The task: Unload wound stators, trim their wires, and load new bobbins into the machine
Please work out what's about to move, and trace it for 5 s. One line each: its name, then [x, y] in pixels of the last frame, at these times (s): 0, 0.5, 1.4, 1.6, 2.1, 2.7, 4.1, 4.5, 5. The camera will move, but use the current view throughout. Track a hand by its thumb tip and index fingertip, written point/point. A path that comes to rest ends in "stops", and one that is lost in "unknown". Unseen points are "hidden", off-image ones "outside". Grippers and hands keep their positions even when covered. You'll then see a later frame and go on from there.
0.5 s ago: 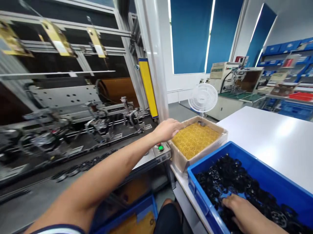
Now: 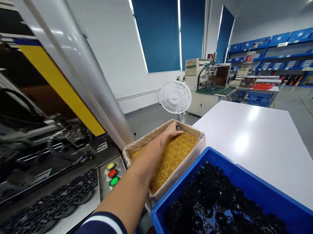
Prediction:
left hand: [180, 130]/[178, 126] [179, 145]/[179, 140] unknown

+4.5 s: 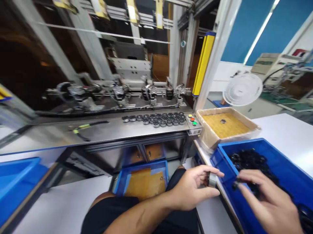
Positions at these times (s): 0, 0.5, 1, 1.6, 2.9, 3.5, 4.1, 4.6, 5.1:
silver metal stator core: [211, 180] [225, 195] [222, 193] [226, 198] hidden hidden hidden hidden hidden
silver metal stator core: [223, 122] [223, 122] [223, 122] [223, 122] [223, 122] [217, 138] [202, 175] [222, 196] [221, 196]
black plastic bobbin cap: [207, 179] [220, 193] [218, 191] hidden hidden hidden hidden hidden hidden
black plastic bobbin cap: [236, 185] [232, 198] [228, 195] [231, 200] hidden hidden hidden hidden hidden
left hand: [222, 200]/[222, 173] [239, 219]/[234, 187] [234, 218]/[231, 185] [237, 222]/[234, 187] [199, 116]/[200, 108] [235, 124]/[234, 122] [211, 197]/[209, 170] [231, 229]/[226, 191] [230, 225]/[226, 188]
right hand: [243, 183]/[240, 178] [241, 203]/[236, 194] [237, 202]/[231, 189] [236, 206]/[231, 195] [240, 184]/[231, 180] [247, 183]/[238, 181] [241, 178]/[242, 176] [231, 203]/[231, 194] [234, 205]/[229, 194]

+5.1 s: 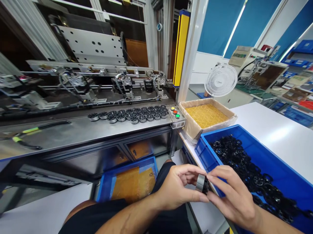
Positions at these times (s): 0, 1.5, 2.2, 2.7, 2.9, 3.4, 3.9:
silver metal stator core: [201, 183] [192, 165] [186, 173] [200, 179] [202, 181] stops
black plastic bobbin cap: [206, 185] [191, 167] [183, 173] [195, 178] [198, 180] [197, 181] hidden
left hand: [208, 208]/[205, 175] [192, 167]/[195, 160] [195, 186]/[196, 165] [210, 205]/[205, 172] [212, 206]/[208, 175] [211, 207]/[206, 174] [210, 209]/[207, 175]
right hand: [213, 189]/[207, 180] [227, 150]/[227, 147] [224, 157]/[230, 161] [214, 188]/[208, 191] [215, 188]/[211, 189] [213, 187]/[208, 177] [213, 188]/[208, 181]

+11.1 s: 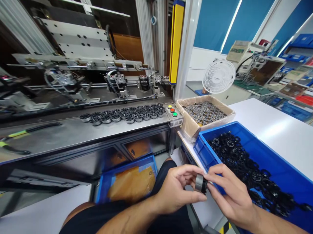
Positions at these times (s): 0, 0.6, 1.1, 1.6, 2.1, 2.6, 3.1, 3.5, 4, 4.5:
silver metal stator core: [200, 183] [195, 183] [196, 182] [196, 183] [198, 184] [180, 182] [176, 172] [183, 174] [197, 182] [194, 184]
black plastic bobbin cap: [204, 185] [200, 185] [201, 184] [201, 186] [198, 188] [176, 183] [171, 172] [179, 174] [193, 182] [190, 182]
black plastic bobbin cap: hidden hidden hidden hidden hidden hidden hidden [216, 157] [203, 184] [200, 185]
left hand: [206, 206]/[203, 174] [202, 205]/[200, 175] [203, 203]/[201, 173] [202, 203]/[202, 175] [200, 192]/[208, 177] [191, 196]/[191, 172] [182, 184]/[185, 165] [192, 191]/[190, 165] [207, 203]/[203, 173] [202, 207]/[201, 176]
right hand: [213, 185]/[205, 177] [209, 188]/[202, 178] [207, 188]/[201, 177] [205, 192]/[202, 181] [199, 194]/[199, 171] [213, 143]/[214, 141] [231, 144]/[231, 146] [215, 163]/[218, 162] [205, 191]/[206, 191] [207, 188]/[200, 181]

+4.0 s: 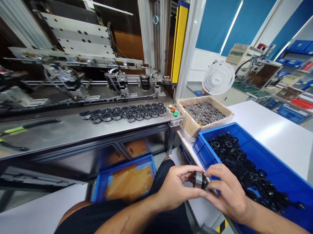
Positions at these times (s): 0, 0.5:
right hand: [206, 188]/[207, 188] [208, 186]/[202, 178]

